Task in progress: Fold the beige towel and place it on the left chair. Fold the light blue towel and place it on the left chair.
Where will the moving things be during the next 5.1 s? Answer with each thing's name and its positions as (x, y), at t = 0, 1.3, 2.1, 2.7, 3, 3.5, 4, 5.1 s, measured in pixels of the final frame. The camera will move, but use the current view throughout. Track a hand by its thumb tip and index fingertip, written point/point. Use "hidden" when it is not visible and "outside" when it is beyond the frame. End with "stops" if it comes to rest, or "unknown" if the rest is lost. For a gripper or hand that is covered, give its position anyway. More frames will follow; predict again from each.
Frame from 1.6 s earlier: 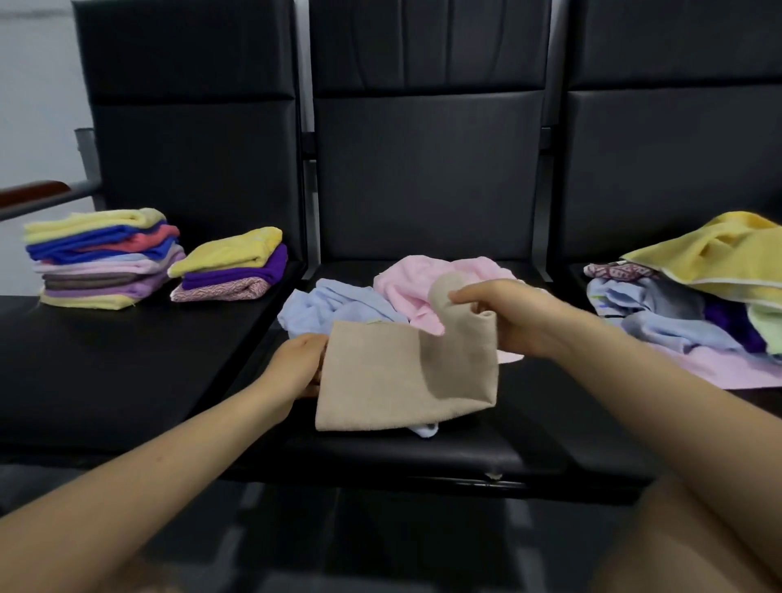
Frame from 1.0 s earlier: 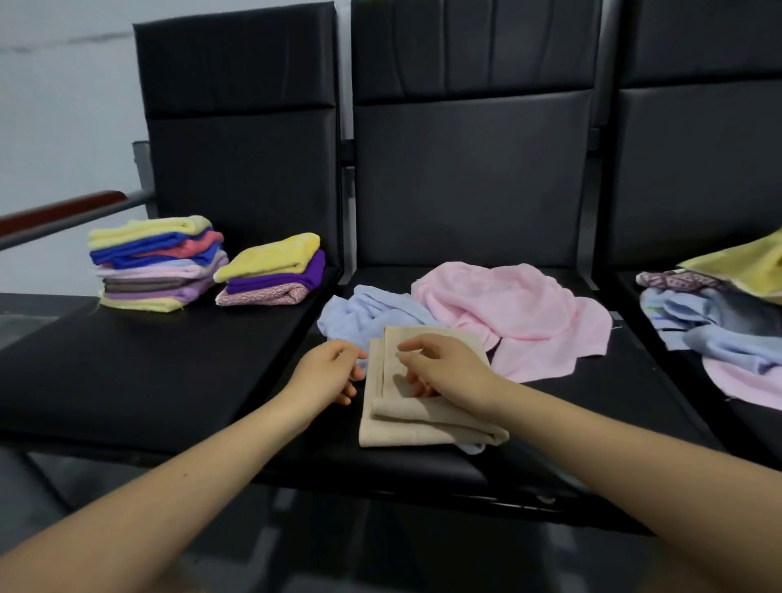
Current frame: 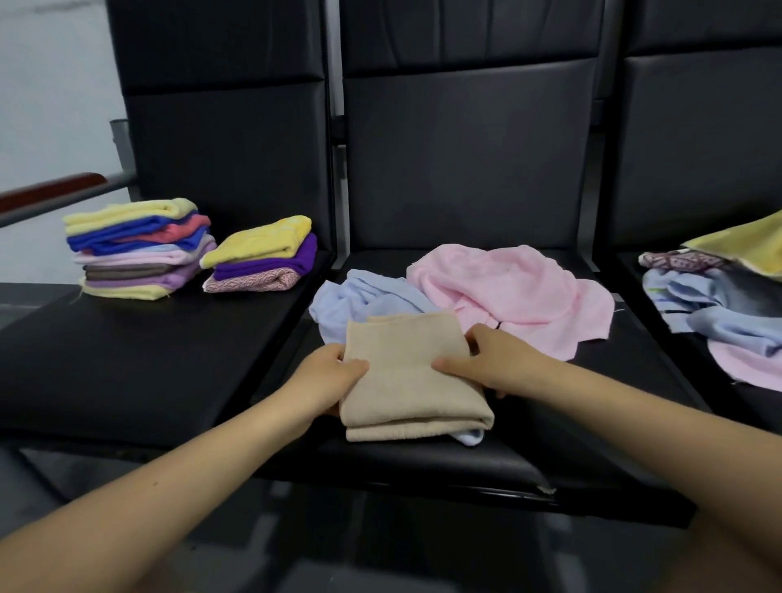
beige towel: (411, 377) (254, 205) (251, 231) stops
light blue towel: (364, 301) (364, 301) (364, 301) (405, 349) (411, 345) (486, 325) (458, 369) (467, 373)
left hand: (365, 361)/(366, 370) (221, 198)/(206, 184) (365, 268)/(369, 281) (348, 292)/(342, 296) (343, 283)/(349, 294) (365, 287)/(369, 309) (360, 369)/(357, 344) (361, 328)/(362, 338)
right hand: (428, 358)/(459, 354) (280, 198)/(300, 181) (434, 267)/(428, 283) (411, 320)/(428, 331) (437, 282)/(438, 302) (527, 241)/(513, 258) (411, 308)/(429, 314) (461, 289)/(489, 305)

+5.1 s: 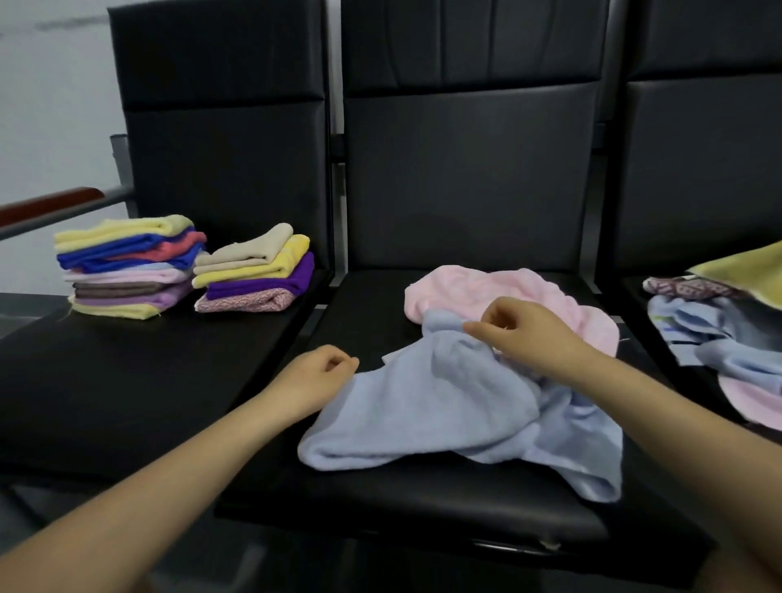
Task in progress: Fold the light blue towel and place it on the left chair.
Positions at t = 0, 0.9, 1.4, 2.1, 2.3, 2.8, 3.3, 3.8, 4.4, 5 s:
light blue towel: (464, 410) (472, 409) (475, 416) (461, 369) (457, 355) (452, 324) (479, 366) (466, 373) (480, 357) (451, 359)
left hand: (355, 356)/(355, 366) (405, 368)/(398, 367) (413, 381)/(409, 367) (321, 237)/(321, 244) (322, 249)/(319, 262) (364, 184)/(369, 175) (419, 318)/(417, 324) (382, 371)/(365, 383) (388, 302)/(393, 277) (339, 281)/(341, 261)
right hand: (459, 319)/(488, 334) (493, 351)/(510, 355) (471, 368)/(485, 370) (522, 324)/(521, 332) (563, 247)/(540, 250) (555, 192)/(571, 180) (525, 300)/(536, 319) (483, 333)/(507, 351) (551, 270)/(527, 280) (498, 323)/(490, 304)

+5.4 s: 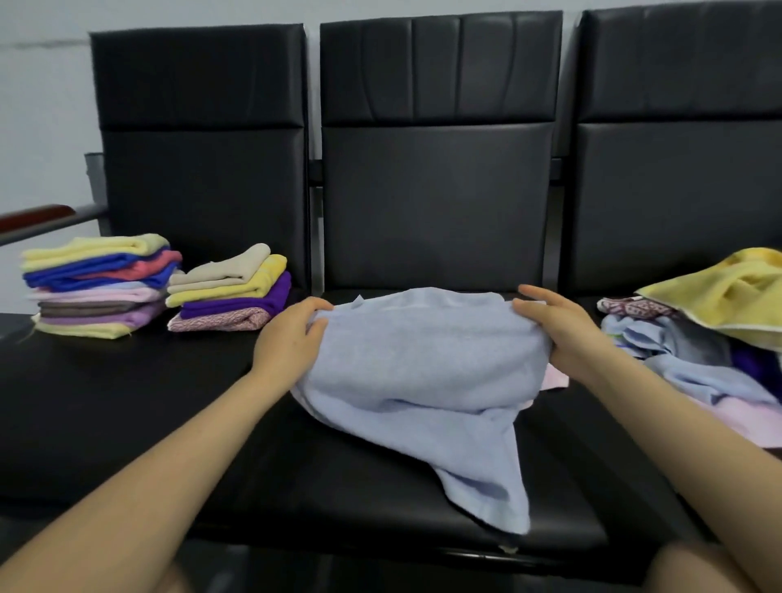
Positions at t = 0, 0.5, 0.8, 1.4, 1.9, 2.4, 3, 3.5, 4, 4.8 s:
light blue towel: (425, 379) (424, 381) (417, 366) (416, 370) (416, 364) (442, 351) (422, 370) (423, 377) (412, 400) (415, 398)
left hand: (320, 316)/(329, 302) (486, 489)/(478, 456) (413, 388)/(417, 399) (402, 399)/(388, 406) (390, 401)/(381, 418) (343, 319)/(356, 334) (351, 337)/(359, 349) (346, 307)/(360, 314) (311, 312)/(324, 323) (347, 352)/(344, 358)
right hand: (510, 304)/(514, 288) (493, 364)/(507, 372) (493, 442)/(476, 415) (503, 354)/(509, 366) (440, 408)/(467, 420) (549, 265)/(533, 280) (467, 353)/(485, 365) (500, 329)/(512, 346) (530, 319)/(542, 343) (492, 327)/(495, 330)

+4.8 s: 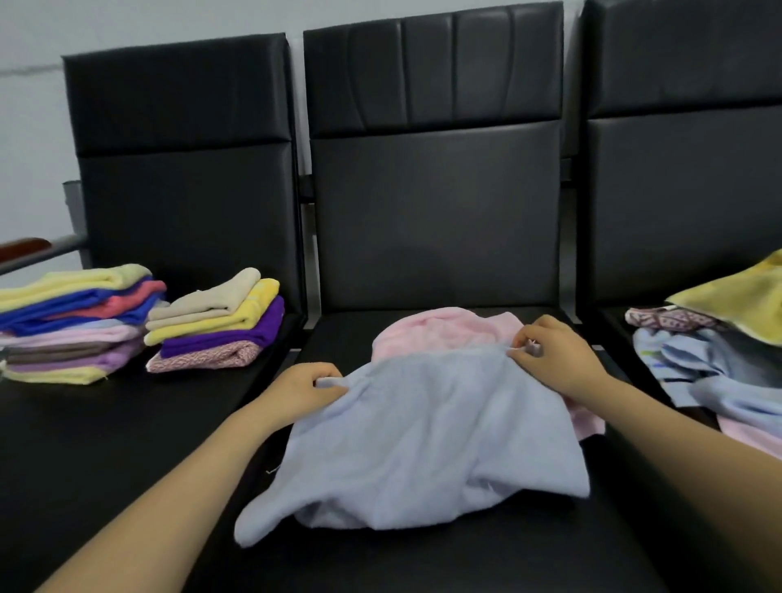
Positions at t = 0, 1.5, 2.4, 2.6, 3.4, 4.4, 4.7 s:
light blue towel: (428, 438) (418, 417) (411, 314) (428, 407) (436, 481) (433, 445) (417, 429)
left hand: (346, 388)/(343, 396) (273, 333)/(270, 331) outside (231, 224)/(226, 219) (335, 352)/(327, 336) (390, 518)/(409, 499) (321, 448)/(322, 455)
right hand: (510, 351)/(514, 354) (530, 291)/(531, 295) outside (583, 195)/(602, 203) (508, 333)/(512, 314) (476, 517)/(490, 502) (530, 430)/(526, 445)

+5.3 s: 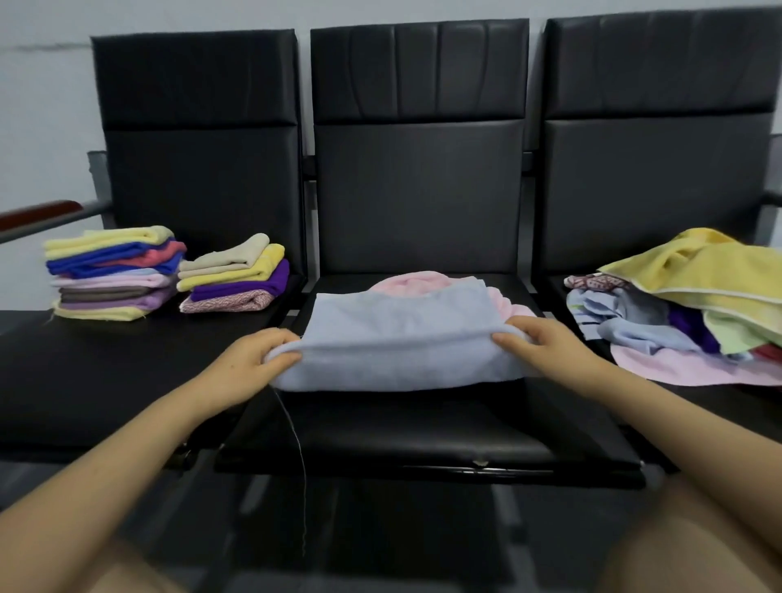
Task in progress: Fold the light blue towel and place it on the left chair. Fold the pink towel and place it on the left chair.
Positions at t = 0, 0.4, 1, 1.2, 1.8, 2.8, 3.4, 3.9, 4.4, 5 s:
light blue towel: (401, 342) (410, 345) (413, 347) (413, 348) (412, 347) (349, 347) (348, 353) (307, 275) (234, 254) (227, 254)
left hand: (304, 353)/(309, 353) (300, 293)/(314, 291) (334, 306)/(331, 311) (323, 321)/(314, 314) (299, 399)/(287, 409) (277, 341)/(287, 345) (323, 326)/(312, 337) (269, 253)/(271, 266) (215, 259)/(214, 262) (376, 307)/(381, 318)
right hand: (487, 330)/(507, 347) (511, 311)/(509, 329) (479, 300)/(487, 293) (484, 320)/(507, 301) (480, 342)/(497, 337) (338, 287)/(343, 313) (375, 328)/(383, 337) (325, 256)/(323, 265) (255, 257)/(262, 269) (448, 302)/(435, 305)

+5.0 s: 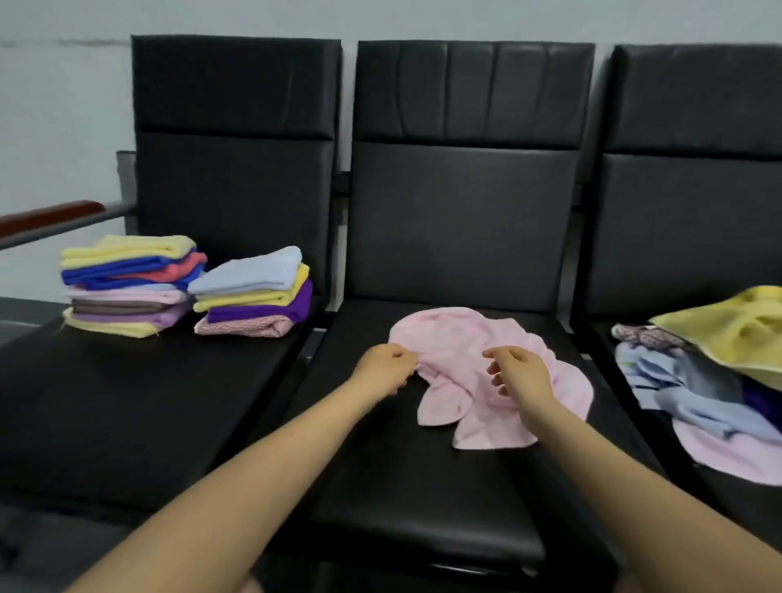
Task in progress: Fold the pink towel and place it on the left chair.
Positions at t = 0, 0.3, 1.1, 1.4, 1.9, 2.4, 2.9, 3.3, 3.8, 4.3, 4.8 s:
pink towel: (479, 373) (479, 378) (463, 387) (461, 393) (458, 384) (455, 354) (458, 428) (438, 450) (415, 453) (444, 455) (433, 453)
left hand: (415, 355)/(419, 368) (442, 370)/(443, 393) (354, 331)/(348, 335) (417, 356)/(415, 374) (469, 347)/(472, 370) (375, 293)/(391, 295) (342, 381)/(348, 392) (350, 369)/(325, 406) (344, 347)/(344, 363) (346, 347)/(351, 351) (361, 357)/(361, 361)
right hand: (496, 357)/(481, 360) (567, 369)/(556, 376) (574, 365)/(570, 370) (535, 386)/(537, 394) (515, 341)/(503, 345) (550, 338)/(540, 336) (570, 399)/(565, 401) (509, 367)/(525, 386) (415, 356)/(426, 361) (533, 378)/(541, 392) (451, 379)/(460, 374)

